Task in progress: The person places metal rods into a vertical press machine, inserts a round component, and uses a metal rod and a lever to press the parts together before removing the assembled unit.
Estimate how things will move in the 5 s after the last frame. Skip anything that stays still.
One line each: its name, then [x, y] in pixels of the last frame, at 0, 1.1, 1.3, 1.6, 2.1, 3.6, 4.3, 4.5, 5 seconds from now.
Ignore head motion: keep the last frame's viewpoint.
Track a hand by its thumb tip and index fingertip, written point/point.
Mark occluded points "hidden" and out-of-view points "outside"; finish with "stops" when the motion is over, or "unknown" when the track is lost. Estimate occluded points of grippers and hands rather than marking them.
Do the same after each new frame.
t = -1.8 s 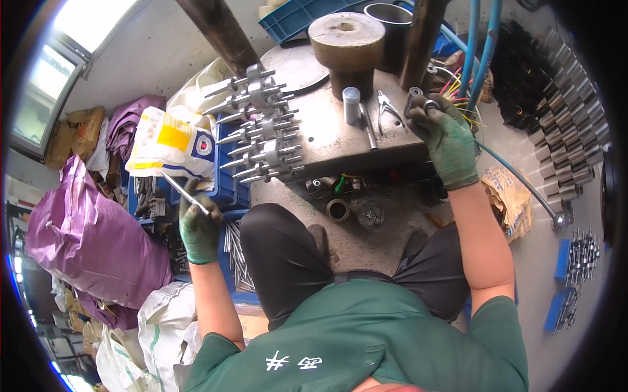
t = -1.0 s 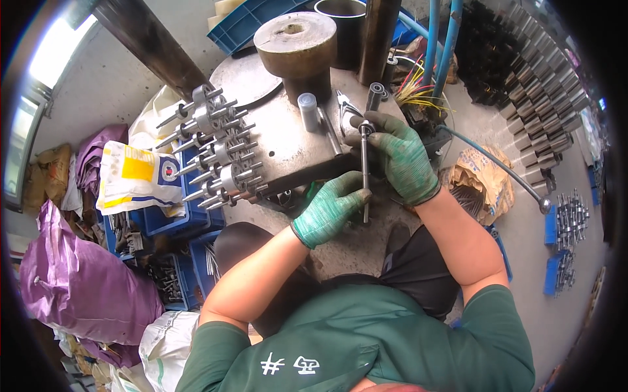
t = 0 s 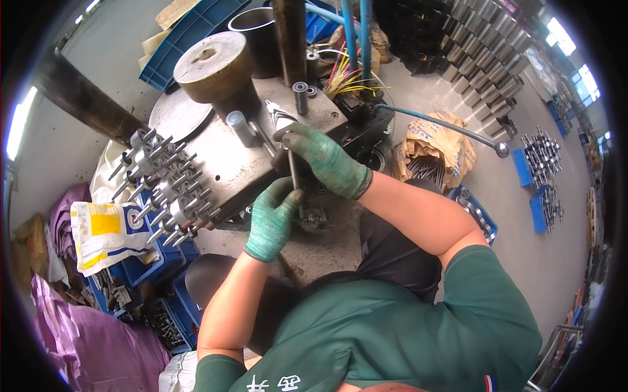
steel shaft: [293, 174] [328, 88] [404, 138] [448, 232] hidden hidden [465, 232] [426, 216] [313, 174]
small ring bearing: [286, 146] hidden hidden hidden hidden hidden hidden hidden [313, 175]
round slotted metal rotor: hidden hidden hidden hidden hidden hidden [475, 197] [436, 172] [255, 114]
left hand: [299, 193]/[301, 185] [306, 212]/[303, 196] [307, 223]/[309, 207] [299, 232]/[305, 217] [289, 232]/[291, 221] [290, 238]/[287, 231] [324, 233]/[323, 218] [342, 223]/[344, 204] [327, 194]/[329, 187]
right hand: [284, 138]/[274, 145] [338, 106]/[337, 99] [404, 152]/[406, 143] [443, 232]/[442, 232] [462, 234]/[464, 232] [455, 215]/[466, 214] [476, 210]/[469, 182] [432, 201]/[432, 142] [264, 138]/[259, 83]

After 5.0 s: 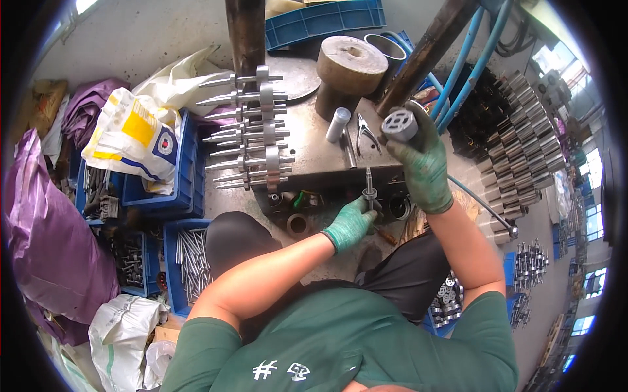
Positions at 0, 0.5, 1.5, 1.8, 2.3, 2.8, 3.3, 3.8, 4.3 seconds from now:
steel shaft: [370, 192] [361, 186] [358, 187] [352, 197] [336, 40] [346, 29] [348, 27] [345, 25] [353, 24]
small ring bearing: [370, 193] [362, 189] [355, 176] [354, 187] [325, 25] [344, 10] [350, 14] [348, 11] [355, 12]
round slotted metal rotor: [399, 125] [373, 49] [363, 50] stops
metal pressing tube: [349, 148] [351, 149] [350, 151] [359, 150] outside outside outside outside outside
blue press lever with ball knob: [479, 200] [479, 200] [479, 200] [470, 194] [488, 162] [481, 155] [472, 190] [455, 200] [455, 202]
left hand: [374, 213]/[377, 208] [373, 206]/[374, 205] [363, 191]/[364, 190] [356, 203]/[358, 192] [336, 31]/[325, 17] [350, 17]/[349, 6] [357, 22]/[352, 12] [358, 25]/[353, 27] [360, 25]/[354, 27]
right hand: [388, 144]/[400, 104] [371, 56]/[382, 38] [467, 157]/[465, 141] [493, 224]/[494, 211] [511, 124]/[523, 111] [509, 121]/[506, 118] [496, 209]/[493, 195] [471, 246]/[470, 243] [465, 251]/[469, 254]

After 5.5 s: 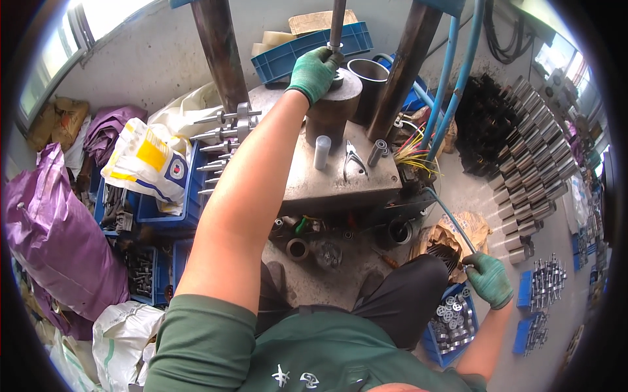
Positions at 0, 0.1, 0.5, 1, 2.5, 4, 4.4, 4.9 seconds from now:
steel shaft: [334, 59] [332, 59] [331, 59] [331, 58] hidden hidden [349, 220] [343, 228]
round slotted metal rotor: [337, 79] [337, 79] [337, 79] [337, 79] [337, 79] [373, 180] [353, 226] [343, 247]
metal pressing tube: [338, 21] [336, 23] [334, 29] [334, 32] [335, 40] [380, 108] [340, 176] [333, 175]
blue press lever with ball knob: [453, 220] [458, 212] [473, 174] [450, 225] [455, 221] [477, 178] [474, 202] [472, 218]
left hand: [341, 56]/[339, 59] [340, 57]/[338, 59] [341, 57]/[339, 58] [341, 57]/[337, 56] [338, 53]/[337, 57] [376, 152]/[380, 152] [346, 197]/[357, 206] [348, 218]/[354, 231]
right hand: [471, 266]/[468, 260] [488, 232]/[487, 224] [512, 129]/[516, 117] [460, 281]/[460, 277] [472, 266]/[467, 263] [507, 132]/[510, 135] [504, 183]/[506, 179] [474, 198]/[479, 183]

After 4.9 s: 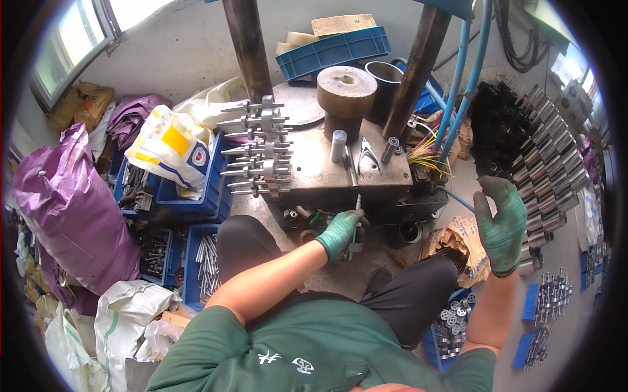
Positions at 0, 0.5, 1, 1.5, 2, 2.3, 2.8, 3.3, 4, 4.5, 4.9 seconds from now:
steel shaft: [356, 221] [261, 150] [243, 147] [249, 151] hidden hidden hidden hidden hidden hidden hidden
round slotted metal rotor: [355, 240] [285, 161] [263, 147] [264, 149] hidden hidden hidden hidden hidden hidden hidden
steel shaft: hidden hidden hidden hidden hidden hidden hidden hidden [367, 175] [376, 197] [375, 201]
small ring bearing: [397, 150] [397, 150] [397, 150] [396, 150] [414, 147] [425, 146] [405, 162] [409, 158] [392, 158] [383, 165] [381, 174]
left hand: [362, 210]/[366, 223] [246, 138]/[252, 139] [217, 145]/[224, 144] [203, 242]/[204, 242] [228, 291]/[223, 291] [235, 294]/[230, 293] [232, 282]/[228, 283] [217, 275]/[222, 275] [366, 192]/[374, 180] [375, 220]/[377, 213] [373, 221]/[377, 213]
right hand: [478, 192]/[484, 178] [384, 193]/[384, 186] [393, 170]/[392, 160] [396, 153]/[396, 139] [407, 146]/[408, 137] [428, 154]/[426, 144] [407, 169]/[404, 158] [412, 164]/[408, 152] [397, 165]/[394, 150] [389, 173]/[385, 160] [388, 168]/[377, 166]

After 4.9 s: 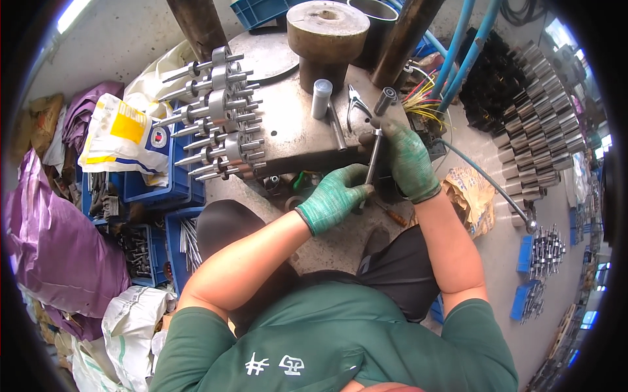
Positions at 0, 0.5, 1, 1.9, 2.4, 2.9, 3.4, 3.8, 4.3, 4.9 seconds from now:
steel shaft: [372, 165] [370, 157] [383, 136] [450, 302] [452, 280] hidden hidden hidden hidden hidden
left hand: [372, 190]/[374, 178] [366, 181]/[370, 167] [355, 170]/[357, 157] [332, 209]/[339, 199] [321, 219]/[326, 210] [316, 221]/[321, 213] [317, 223]/[320, 215] [314, 227]/[315, 218] stops
right hand: [388, 126]/[371, 122] [382, 132]/[363, 130] [395, 121]/[381, 117] [447, 301]/[450, 300] [453, 285]/[452, 282] [438, 271]/[438, 271] [448, 275]/[450, 275] [447, 275]/[451, 281] [443, 284]/[445, 287] [449, 283]/[449, 283]

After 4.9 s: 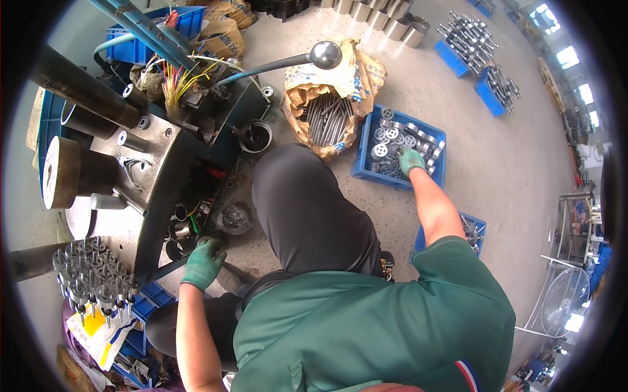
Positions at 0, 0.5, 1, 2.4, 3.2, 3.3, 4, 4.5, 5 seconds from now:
metal pressing tube: [130, 201] [130, 201] [130, 201] [130, 201] [130, 201] [130, 201] [136, 204] [138, 198] [148, 186]
steel shaft: hidden hidden hidden hidden [202, 201] [197, 205] [193, 201] [181, 192] [190, 186]
small ring bearing: hidden hidden hidden hidden [190, 193] [186, 197] [190, 199] [170, 188] [176, 180]
round slotted metal rotor: hidden hidden hidden hidden [167, 179] [164, 182] [62, 158] [53, 146] [51, 162]
round slotted metal rotor: hidden hidden hidden [191, 226] [159, 244] stops
left hand: [223, 256]/[220, 245] [224, 259]/[220, 247] [228, 259]/[223, 247] [211, 219]/[200, 217] [201, 219]/[204, 210] [213, 216]/[210, 199] [205, 204]/[209, 199] [186, 192]/[190, 190] [188, 189]/[184, 182]
right hand: [400, 155]/[401, 153] [389, 150]/[399, 147] [387, 151]/[400, 147] [221, 222]/[203, 204] [168, 191]/[162, 168] [165, 197]/[158, 170] [69, 182]/[60, 145] [56, 158]/[52, 136] [55, 158]/[48, 138]

